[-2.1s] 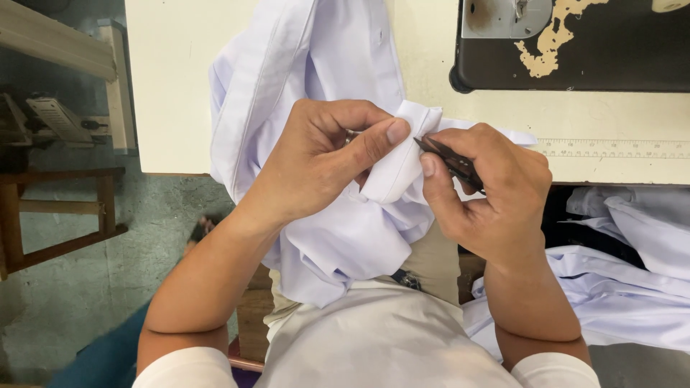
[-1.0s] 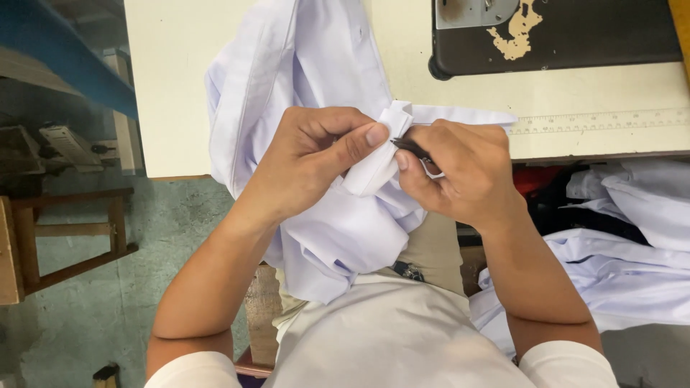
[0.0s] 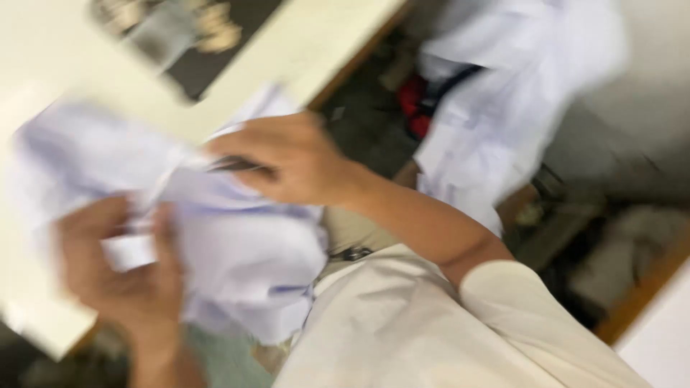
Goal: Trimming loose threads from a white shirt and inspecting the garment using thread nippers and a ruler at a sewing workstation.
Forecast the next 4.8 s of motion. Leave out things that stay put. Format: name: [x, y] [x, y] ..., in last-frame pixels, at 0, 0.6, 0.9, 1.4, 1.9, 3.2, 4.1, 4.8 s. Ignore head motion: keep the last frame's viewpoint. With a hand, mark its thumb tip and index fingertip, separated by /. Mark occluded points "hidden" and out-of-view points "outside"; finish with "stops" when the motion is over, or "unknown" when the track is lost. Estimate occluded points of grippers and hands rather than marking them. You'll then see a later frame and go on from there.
white shirt: [178, 199] [262, 136] [265, 130] [263, 136] stops
black thread nippers: [243, 165] [403, 157] [373, 153] [369, 157] [370, 157] [373, 159] stops
left hand: [160, 206]/[129, 208] [325, 149]/[335, 142] [326, 152]/[333, 140] [323, 153]/[333, 146] [323, 153]/[333, 147] stops
right hand: [227, 170]/[212, 151] [378, 150]/[378, 140] [352, 148]/[350, 142] [350, 153]/[348, 146] [349, 152]/[347, 145] [353, 154]/[354, 152] [351, 155]/[355, 154] [352, 156]/[358, 161]

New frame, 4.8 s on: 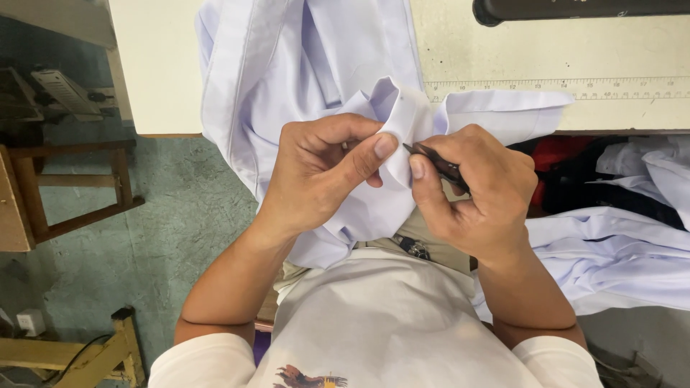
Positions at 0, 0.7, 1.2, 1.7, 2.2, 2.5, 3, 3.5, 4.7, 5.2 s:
left hand: [390, 144]/[396, 141] [388, 147]/[396, 141] [385, 147]/[390, 142] [390, 150]/[393, 148] [389, 151]/[393, 152] [391, 151]/[395, 155] [392, 151]/[396, 155] [396, 152]/[400, 156] [395, 151]/[403, 160] [395, 152]/[401, 162]
right hand: [418, 151]/[422, 157] [417, 154]/[419, 155] [413, 156]/[419, 157] [419, 158]/[421, 158] [417, 159]/[420, 161] [418, 162]/[420, 160] [414, 162]/[420, 165] [409, 176]/[426, 173] [418, 164]/[428, 167] [418, 164]/[429, 166]

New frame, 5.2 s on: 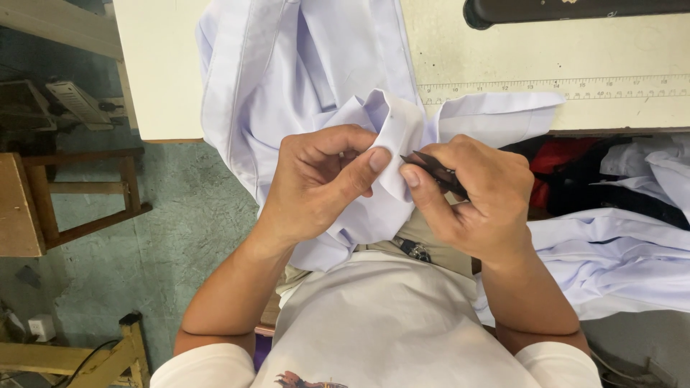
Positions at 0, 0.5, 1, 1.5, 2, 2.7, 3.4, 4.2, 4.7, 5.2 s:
white shirt: [317, 116] [315, 117] [316, 120] [314, 122] [316, 123] [314, 125] [315, 128] [304, 127] [308, 124] [311, 119]
black thread nippers: [436, 170] [430, 169] [429, 174] [427, 173] [428, 175] [424, 179] [423, 182] [498, 166] [432, 175] [447, 200]
left hand: [385, 155]/[392, 164] [387, 164]/[390, 160] [387, 165]/[388, 162] [385, 165]/[385, 167] [387, 167]/[386, 166] [381, 168]/[382, 176] [384, 174]/[383, 180] [377, 166]/[384, 165] [372, 173]/[386, 171] [376, 178]/[388, 155]
right hand: [410, 166]/[421, 168] [405, 162]/[414, 166] [405, 165]/[413, 172] [405, 166]/[413, 172] [404, 166]/[413, 172] [400, 175]/[411, 176] [397, 176]/[410, 180] [458, 161]/[477, 142] [395, 181]/[415, 166] [381, 190]/[418, 154]

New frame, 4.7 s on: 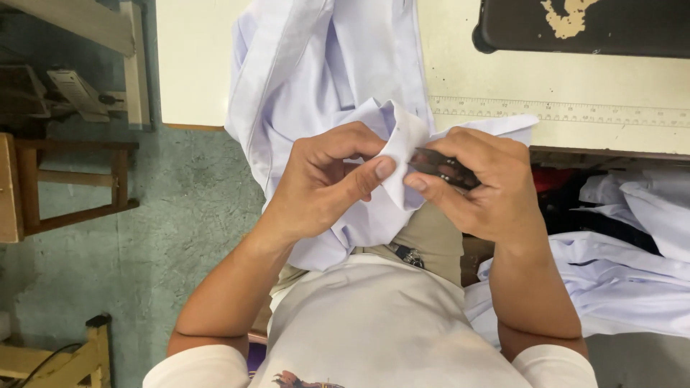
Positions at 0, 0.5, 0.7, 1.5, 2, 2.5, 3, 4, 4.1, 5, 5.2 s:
white shirt: [332, 116] [335, 113] [332, 115] [340, 94] [339, 98] [350, 95] [350, 97] [353, 94] [360, 90] [346, 96] [344, 99]
black thread nippers: [444, 168] [454, 194] [508, 158] [512, 119] [508, 123] [506, 146] [506, 146] [580, 54] stops
left hand: [389, 164]/[401, 165] [393, 168]/[404, 150] [426, 170]/[429, 40] [448, 105]/[442, 103] [458, 97]/[466, 33] [472, 92]/[470, 111] [473, 97]/[468, 118] [471, 83]/[464, 107] [469, 146]/[475, 127] [414, 141]/[405, 148] [402, 112]/[392, 108]
right hand: [406, 176]/[425, 165] [390, 187]/[428, 154] [469, 144]/[466, 144] [469, 119]/[471, 120] [463, 123]/[468, 110] [485, 132]/[501, 115] [486, 133]/[504, 118] [490, 106]/[496, 109] [500, 114]/[500, 116] [488, 101]/[491, 107] [482, 110]/[488, 103]

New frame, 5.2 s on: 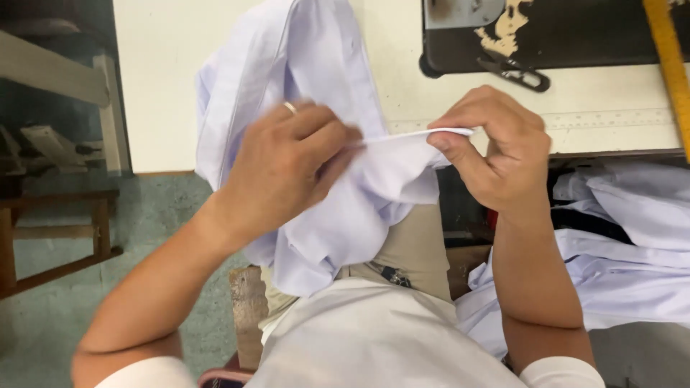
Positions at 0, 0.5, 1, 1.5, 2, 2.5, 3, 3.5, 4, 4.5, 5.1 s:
white shirt: [304, 135] [302, 158] [300, 163] [298, 162] [300, 150] [305, 135] [297, 131] [297, 134] [297, 140] [299, 147] [292, 159]
left hand: [359, 141]/[350, 139] [358, 199]/[364, 196] [358, 203]/[361, 193] [362, 207]/[360, 208] [404, 175]/[404, 138] [394, 152]/[400, 169] [383, 133]/[400, 138] [390, 141]/[405, 151] [382, 131]/[384, 155] [385, 193]/[377, 192] [400, 234]/[403, 213]
right hand: [433, 132]/[438, 125] [389, 276]/[385, 216] [363, 204]/[372, 201] [409, 178]/[405, 182] [465, 144]/[449, 130] [469, 90]/[479, 65] [419, 196]/[421, 171] [417, 156]/[417, 134] [417, 156]/[418, 160] [437, 144]/[448, 149] [399, 231]/[378, 138]

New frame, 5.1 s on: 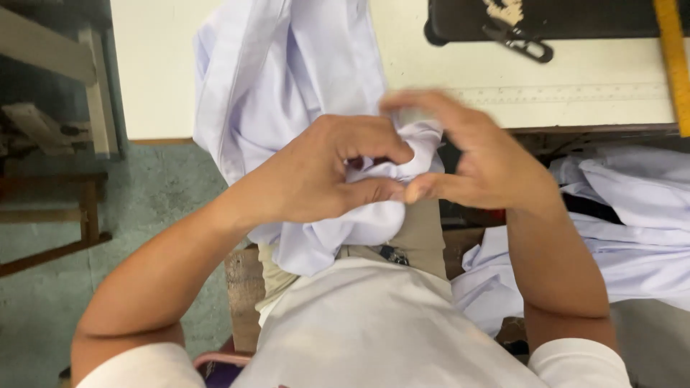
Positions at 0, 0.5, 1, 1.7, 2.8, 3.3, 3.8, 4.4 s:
white shirt: [302, 116] [303, 116] [307, 112] [306, 122] [308, 128] [306, 129] [312, 116] [314, 124]
left hand: [410, 194]/[412, 175] [393, 170]/[389, 169] [363, 120]/[372, 130] [352, 149]/[364, 162] [353, 153]/[366, 175] [367, 161]/[366, 144] [375, 161]/[381, 167] [378, 188]/[384, 183]
right hand: [406, 196]/[386, 103] [437, 153]/[441, 147] [392, 227]/[404, 198] [386, 183]/[397, 180] [431, 155]/[426, 156] [372, 209]/[394, 132] [491, 134]/[467, 150] [395, 165]/[401, 177]

